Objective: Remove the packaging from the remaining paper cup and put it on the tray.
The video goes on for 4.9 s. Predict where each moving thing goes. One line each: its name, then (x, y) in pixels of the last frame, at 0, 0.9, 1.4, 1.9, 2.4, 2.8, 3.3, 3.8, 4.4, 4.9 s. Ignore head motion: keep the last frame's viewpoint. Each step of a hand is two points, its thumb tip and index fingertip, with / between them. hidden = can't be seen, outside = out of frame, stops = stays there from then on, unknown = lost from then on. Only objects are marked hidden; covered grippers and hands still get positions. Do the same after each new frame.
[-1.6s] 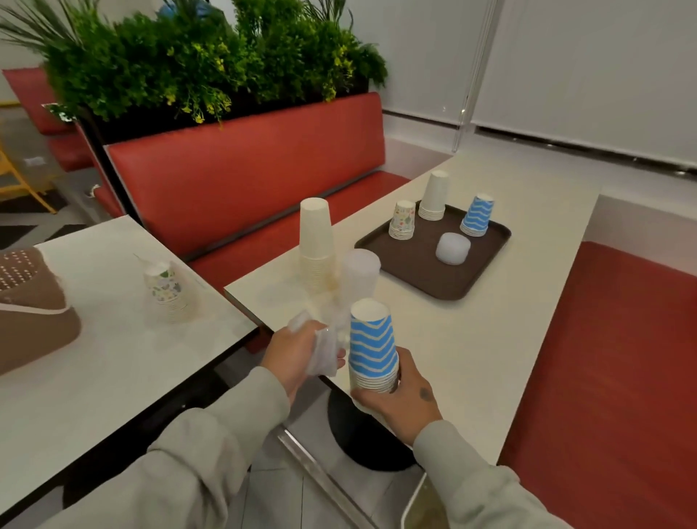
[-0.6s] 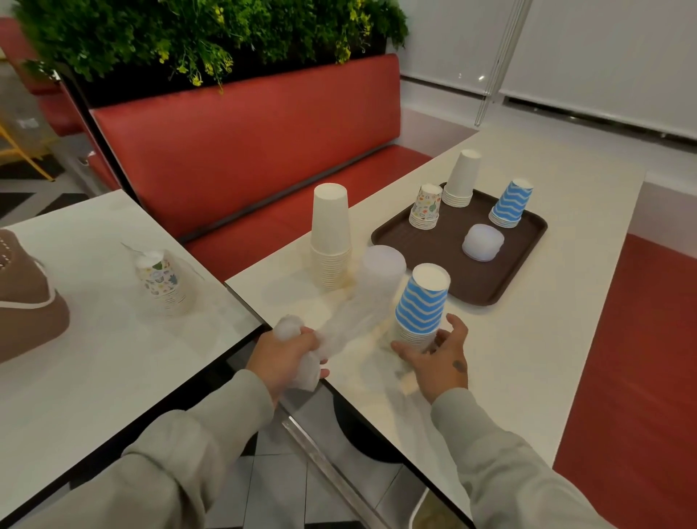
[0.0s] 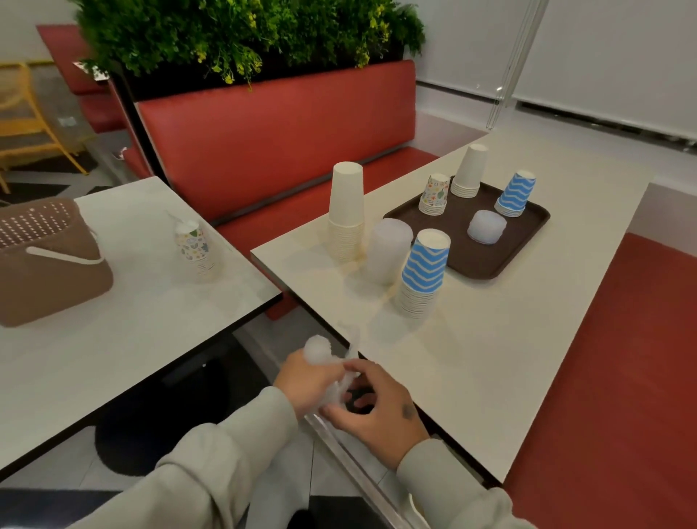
crumpled clear plastic wrapper: (331, 365) (387, 475) (427, 475) (438, 471) (442, 463) hidden hidden hidden hidden hidden
stack of floral paper cups: (196, 249) (196, 249) (196, 249) (196, 249) (196, 249) (196, 249) (196, 249) (196, 249) (190, 246) (188, 234)
clear plastic sleeve with yellow-blue label: (194, 243) (194, 243) (194, 243) (194, 243) (194, 243) (194, 243) (194, 243) (194, 243) (189, 241) (189, 227)
left hand: (346, 375)/(338, 360) (386, 476)/(388, 465) (399, 471)/(398, 449) (398, 463)/(397, 450) (380, 452)/(376, 438) (325, 410)/(322, 396) (199, 313)/(197, 308) (181, 288)/(162, 268) (206, 264)/(195, 250) (188, 250)/(191, 246)
right hand: (320, 411)/(337, 367) (396, 483)/(395, 474) (436, 490)/(440, 487) (449, 480)/(457, 498) (410, 481)/(414, 489) (346, 423)/(347, 424) (245, 319)/(250, 317) (189, 244)/(197, 222) (173, 231)/(179, 217) (183, 199)/(190, 214)

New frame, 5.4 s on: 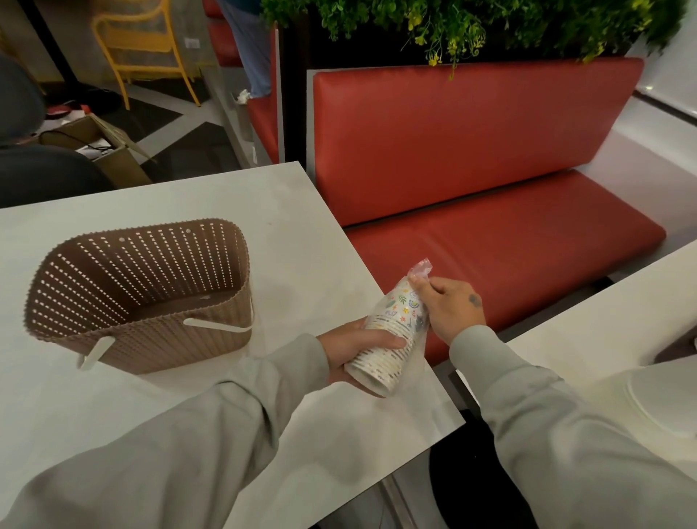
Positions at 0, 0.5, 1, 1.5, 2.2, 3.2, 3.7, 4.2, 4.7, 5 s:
stack of floral paper cups: (390, 336) (383, 344) (378, 340) (377, 343) (367, 341) (378, 315) (387, 328) (416, 366) outside outside
clear plastic sleeve with yellow-blue label: (394, 327) (390, 333) (383, 333) (383, 335) (384, 326) (416, 304) (424, 310) (434, 312) outside outside
left hand: (403, 348)/(404, 329) (407, 337)/(410, 337) (414, 331)/(409, 326) (387, 311)/(405, 333) (387, 312)/(398, 312) (373, 263)/(372, 277) (383, 275)/(384, 278) (381, 290)/(391, 300) outside outside
right hand: (413, 277)/(435, 309) (402, 298)/(405, 308) (392, 299)/(393, 303) (381, 325)/(389, 297) (401, 299)/(392, 295) (371, 369)/(370, 346) (379, 381)/(394, 332) (414, 437)/(426, 394) outside outside

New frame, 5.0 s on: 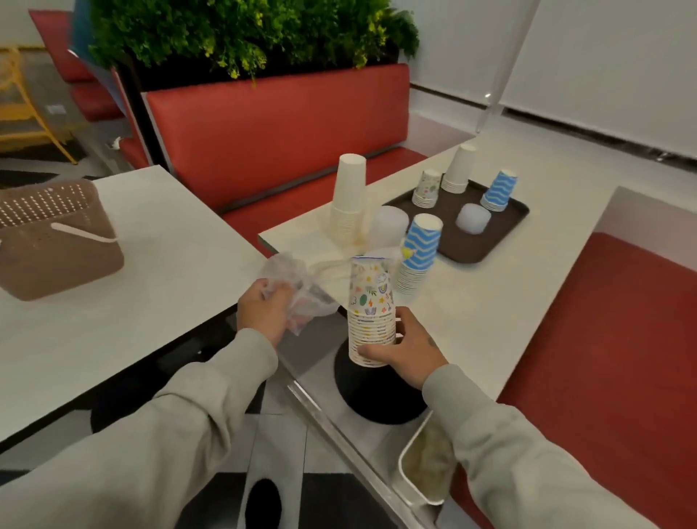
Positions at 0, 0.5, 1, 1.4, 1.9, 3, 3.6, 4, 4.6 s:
stack of floral paper cups: (371, 311) (452, 292) (461, 289) (461, 295) stops
clear plastic sleeve with yellow-blue label: (303, 289) (349, 314) (355, 330) (354, 332) (358, 356) (412, 444) (429, 458) (427, 446) (430, 449)
left hand: (296, 283)/(293, 283) (326, 297)/(324, 289) (326, 295)/(328, 287) (340, 299)/(340, 299) (347, 335)/(350, 339) (410, 442)/(409, 447) (426, 457)/(428, 451) (410, 448)/(421, 438) (402, 449)/(412, 440)
right hand: (359, 349)/(379, 315) (435, 334)/(463, 308) (434, 312)/(466, 298) (448, 333)/(483, 315) (360, 386)/(375, 340) (426, 462)/(425, 446) (435, 463)/(435, 461) (434, 457)/(436, 445) (424, 471)/(428, 467)

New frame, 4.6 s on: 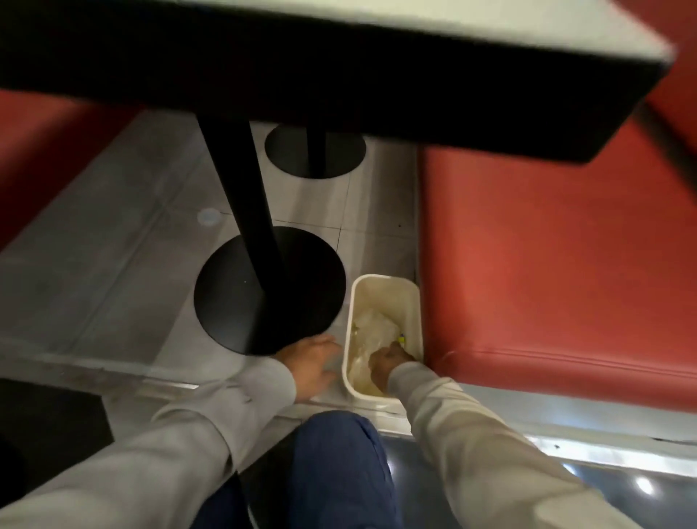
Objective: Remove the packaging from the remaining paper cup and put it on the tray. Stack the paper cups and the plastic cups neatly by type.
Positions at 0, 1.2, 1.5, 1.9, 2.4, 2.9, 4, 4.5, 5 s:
clear plastic sleeve with yellow-blue label: (375, 336) (387, 347) (392, 351) (392, 351) (392, 351) hidden hidden hidden hidden

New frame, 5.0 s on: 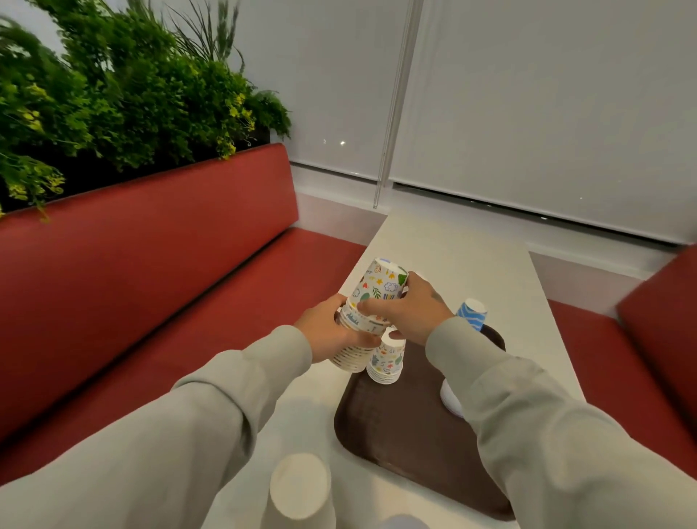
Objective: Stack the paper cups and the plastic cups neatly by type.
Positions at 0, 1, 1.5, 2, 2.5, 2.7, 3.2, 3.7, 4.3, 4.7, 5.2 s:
stack of floral paper cups: (368, 314) (340, 333) (338, 335) (346, 324) (356, 313) (356, 315) (349, 327) (343, 328) (342, 323) (352, 313) (357, 301)
few floral paper cups: hidden (396, 316) (389, 345) (386, 350) (386, 350) (386, 350) (386, 350) (386, 350) hidden hidden hidden
few floral paper cups: hidden hidden hidden hidden hidden hidden (376, 285) (397, 307) (391, 339) (386, 343) (386, 343)
left hand: (381, 341)/(364, 311) (354, 349)/(337, 328) (351, 352)/(334, 329) (360, 344)/(342, 319) (367, 339)/(350, 311) (364, 339)/(350, 313) (362, 342)/(349, 318) (354, 347)/(336, 322) (354, 340)/(337, 318) (363, 331)/(345, 310) (364, 328)/(349, 300)
right hand: (360, 304)/(384, 286) (384, 334)/(404, 310) (378, 366)/(396, 338) (393, 305)/(406, 276) (341, 318)/(363, 292) (342, 314)/(364, 289) (360, 300)/(380, 280) (385, 326)/(403, 300) (380, 363)/(400, 325) (380, 295)/(399, 274) (336, 307)/(363, 285)

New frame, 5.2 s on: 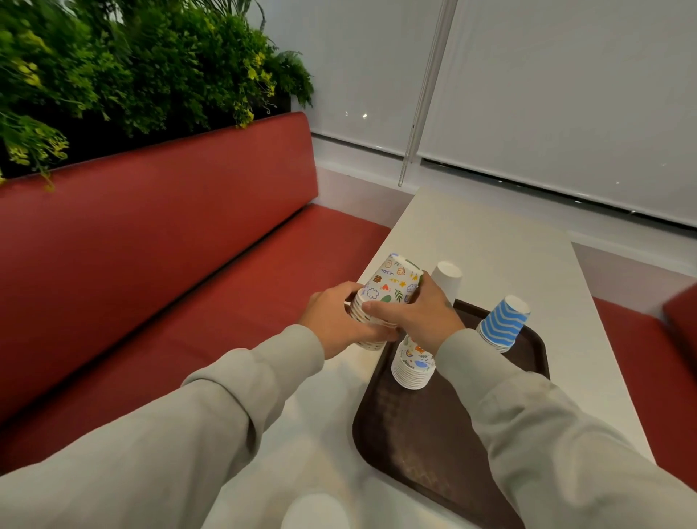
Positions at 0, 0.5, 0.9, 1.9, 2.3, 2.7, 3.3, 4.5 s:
stack of floral paper cups: (386, 298) (372, 319) (364, 315) (373, 300) (381, 287) (365, 306) (367, 301) (390, 278)
few floral paper cups: hidden (402, 278) (442, 288) (417, 346) (417, 346) (417, 346) (417, 346) hidden
few floral paper cups: hidden hidden hidden hidden hidden (399, 271) (435, 306) (424, 338)
left hand: (393, 331)/(375, 295) (386, 337)/(373, 307) (375, 338)/(356, 309) (389, 322)/(368, 294) (389, 316)/(372, 281) (379, 332)/(365, 296) (381, 325)/(361, 299) (400, 310)/(383, 272)
right hand: (362, 305)/(392, 278) (377, 294)/(403, 270) (418, 305)/(446, 279) (426, 274)/(446, 255) (357, 296)/(389, 269) (371, 288)/(400, 261) (414, 324)/(445, 287) (377, 292)/(399, 270)

